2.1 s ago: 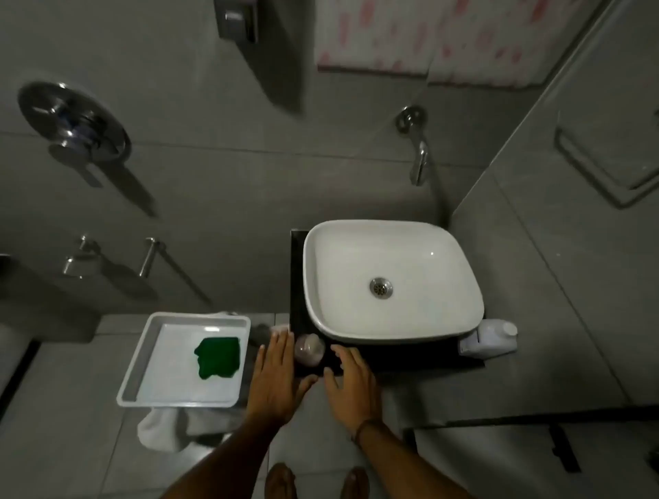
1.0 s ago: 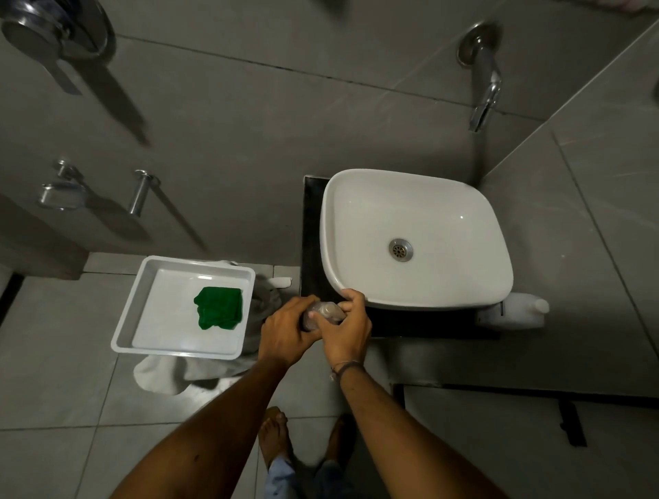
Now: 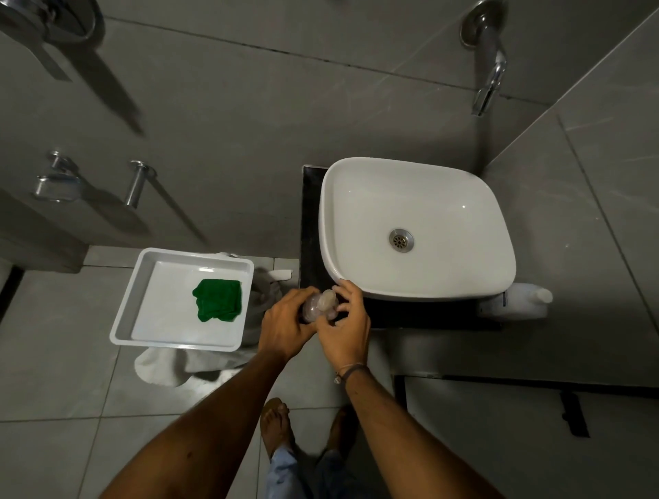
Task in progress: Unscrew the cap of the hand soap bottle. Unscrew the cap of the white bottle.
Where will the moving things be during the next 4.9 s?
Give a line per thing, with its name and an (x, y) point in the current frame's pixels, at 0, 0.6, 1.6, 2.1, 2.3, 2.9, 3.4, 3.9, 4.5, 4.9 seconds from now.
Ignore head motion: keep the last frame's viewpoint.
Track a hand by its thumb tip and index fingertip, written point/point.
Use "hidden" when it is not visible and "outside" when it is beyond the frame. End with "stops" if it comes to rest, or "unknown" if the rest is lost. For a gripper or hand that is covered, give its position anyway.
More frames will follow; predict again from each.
pump head with tube: (327, 301) (328, 296) (424, 314) (386, 310) (383, 312) (383, 311) (402, 309) stops
white plastic bottle: (516, 302) (516, 302) (516, 302) (516, 302) (516, 302) (516, 302) (516, 302) (518, 300) (525, 306) (536, 294)
small white screw cap: (544, 296) (544, 296) (544, 296) (544, 296) (544, 296) (544, 296) (544, 296) (548, 297) (559, 302) (593, 287)
left hand: (325, 315)/(316, 290) (325, 313)/(316, 289) (338, 317)/(319, 286) (337, 321)/(320, 289) (338, 321)/(320, 286) (340, 325)/(318, 285) (356, 391)/(337, 366) (545, 323)/(533, 276) (568, 325)/(546, 293) (582, 324)/(591, 281)
right hand: (316, 312)/(337, 283) (319, 307)/(340, 278) (426, 312)/(426, 308) (392, 301)/(389, 311) (395, 303)/(389, 316) (388, 294)/(387, 317) (437, 328)/(442, 342) (552, 302)/(566, 293) (556, 293)/(573, 293) (595, 311)/(595, 267)

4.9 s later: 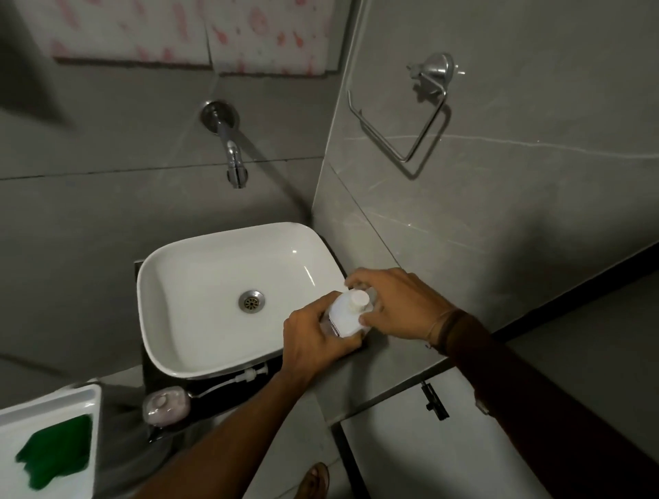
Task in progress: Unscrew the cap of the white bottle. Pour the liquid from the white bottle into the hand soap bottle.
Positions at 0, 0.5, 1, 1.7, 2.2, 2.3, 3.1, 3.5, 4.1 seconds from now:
white plastic bottle: (347, 315) (330, 323) (327, 322) (323, 325) (315, 324) (312, 331) (311, 345) (281, 345) (237, 365)
small white screw cap: (359, 299) (344, 306) (338, 308) (337, 308) (367, 309) (358, 339) (342, 339) stops
left hand: (365, 333)/(353, 296) (349, 347)/(325, 304) (342, 346)/(321, 310) (339, 339)/(321, 302) (328, 339)/(315, 310) (327, 343)/(314, 315) (329, 356)/(313, 318) (297, 365)/(270, 326) (173, 414)/(136, 374)
right hand: (355, 323)/(349, 285) (332, 321)/(328, 299) (321, 330)/(333, 290) (330, 322)/(320, 296) (356, 316)/(368, 299) (348, 345)/(356, 330) (340, 341)/(347, 333) (280, 411)/(309, 341) (191, 407)/(230, 351)

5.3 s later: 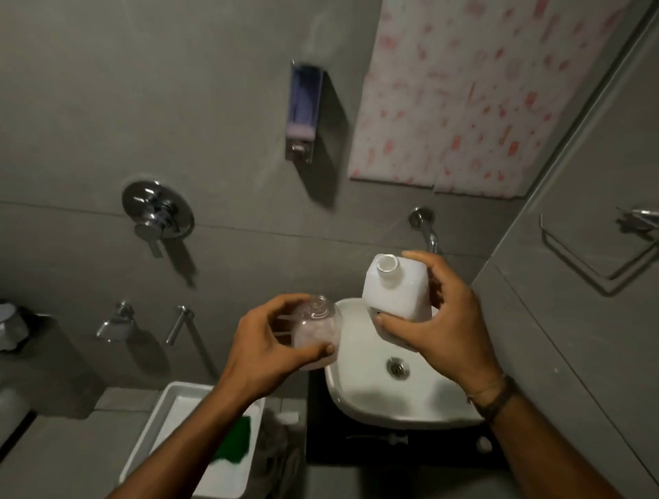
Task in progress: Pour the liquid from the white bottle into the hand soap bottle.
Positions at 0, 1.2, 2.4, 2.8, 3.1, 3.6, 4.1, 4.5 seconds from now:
clear pink hand soap bottle: (316, 331) (285, 298) (281, 308) (282, 311) (280, 312) (280, 312) (281, 310) (283, 307)
white plastic bottle: (397, 295) (348, 228) (354, 226) (357, 226) (359, 225) (361, 224) (361, 223) (363, 219)
left hand: (333, 351)/(314, 299) (302, 309)/(274, 256) (299, 322)/(270, 262) (300, 326)/(271, 264) (298, 327)/(270, 265) (299, 327)/(272, 267) (301, 323)/(273, 265) (301, 321)/(274, 263)
right hand: (378, 319)/(403, 259) (354, 249)/(328, 194) (366, 251)/(332, 191) (366, 252)/(333, 191) (361, 255)/(337, 191) (365, 250)/(337, 189) (366, 249)/(338, 188) (365, 244)/(339, 184)

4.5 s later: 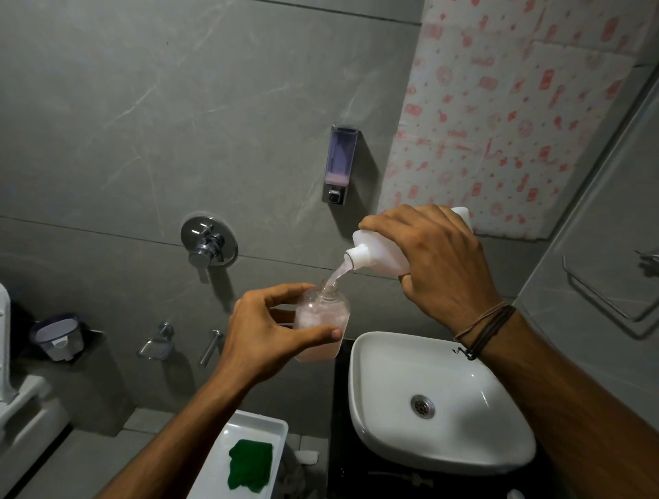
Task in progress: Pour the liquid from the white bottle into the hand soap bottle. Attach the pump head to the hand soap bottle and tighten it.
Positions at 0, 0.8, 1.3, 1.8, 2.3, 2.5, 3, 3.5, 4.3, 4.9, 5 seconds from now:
clear pink hand soap bottle: (321, 323) (323, 323) (326, 325) (336, 376) (365, 415) (368, 415) (370, 413) (373, 413) (350, 420) (358, 411) (362, 411)
pump head with tube: (413, 478) (413, 478) (413, 478) (413, 478) (413, 478) (413, 478) (413, 478) (413, 478) (404, 489) (458, 342) (446, 324)
white plastic bottle: (390, 252) (394, 250) (388, 262) (410, 384) (502, 491) (514, 482) (513, 476) (502, 483) stops
left hand: (338, 333)/(314, 286) (339, 331)/(317, 286) (343, 337)/(321, 289) (352, 404)/(336, 348) (371, 458)/(368, 397) (375, 460)/(370, 400) (376, 453)/(373, 393) (388, 451)/(373, 390) (363, 446)/(351, 392) (371, 436)/(357, 386) (378, 437)/(361, 386)
right hand: (392, 273)/(371, 224) (394, 271)/(374, 222) (397, 281)/(369, 233) (389, 401)/(412, 351) outside/(515, 496) (483, 489)/(524, 496) (476, 484)/(521, 490) outside (411, 469)/(415, 478) (461, 339)/(464, 324) (444, 325)/(451, 305)

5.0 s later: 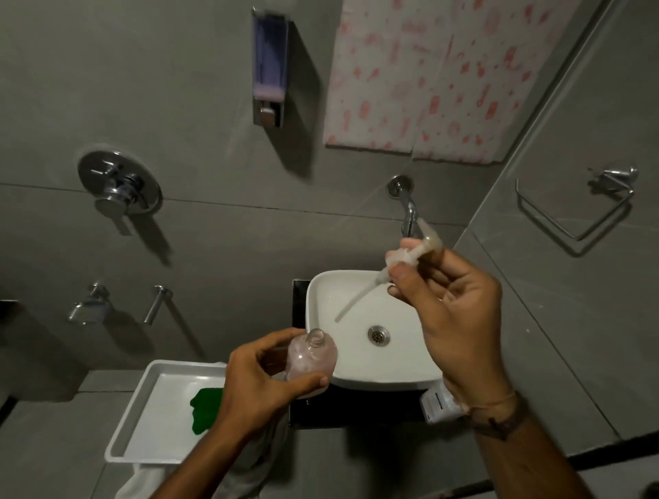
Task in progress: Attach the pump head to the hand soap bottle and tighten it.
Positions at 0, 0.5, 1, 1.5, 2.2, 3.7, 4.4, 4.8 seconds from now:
clear pink hand soap bottle: (311, 360) (302, 363) (301, 358) (306, 358) (300, 365) (303, 366) (308, 372) (309, 424)
pump head with tube: (397, 262) (340, 286) (311, 318) (314, 325) (315, 331) (316, 330) (316, 342) (315, 412)
left hand: (328, 385)/(309, 335) (320, 383)/(299, 331) (320, 374)/(298, 322) (322, 372)/(300, 325) (324, 383)/(301, 331) (328, 389)/(306, 326) (322, 393)/(305, 339) (322, 446)/(308, 402)
right hand: (394, 265)/(403, 240) (333, 295)/(337, 269) (297, 336)/(306, 317) (300, 360)/(326, 292) (303, 353)/(318, 296) (305, 327)/(324, 302) (330, 384)/(333, 316) (312, 444)/(317, 410)

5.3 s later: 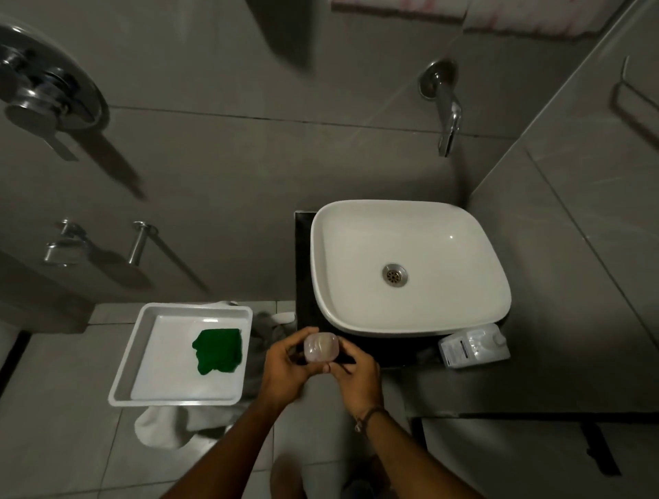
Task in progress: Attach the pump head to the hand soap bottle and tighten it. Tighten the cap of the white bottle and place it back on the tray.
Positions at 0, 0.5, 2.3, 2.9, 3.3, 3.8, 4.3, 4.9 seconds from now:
white plastic bottle: (474, 347) (474, 347) (512, 349) (498, 371) (500, 375) (519, 376) (492, 361) (481, 370)
small white screw cap: hidden hidden hidden (493, 342) (525, 349) (583, 361) (550, 350) (511, 355)
left hand: (325, 373)/(314, 335) (325, 370)/(316, 327) (509, 366)/(501, 311) (510, 399)/(492, 352) (517, 408)/(497, 355) (535, 418)/(518, 344) (519, 404)/(494, 317) (503, 405)/(471, 313)
right hand: (332, 368)/(333, 339) (329, 366)/(334, 338) (499, 359)/(500, 344) (494, 345)/(494, 332) (522, 355)/(522, 349) (590, 374)/(547, 340) (532, 382)/(498, 304) (489, 340)/(481, 277)

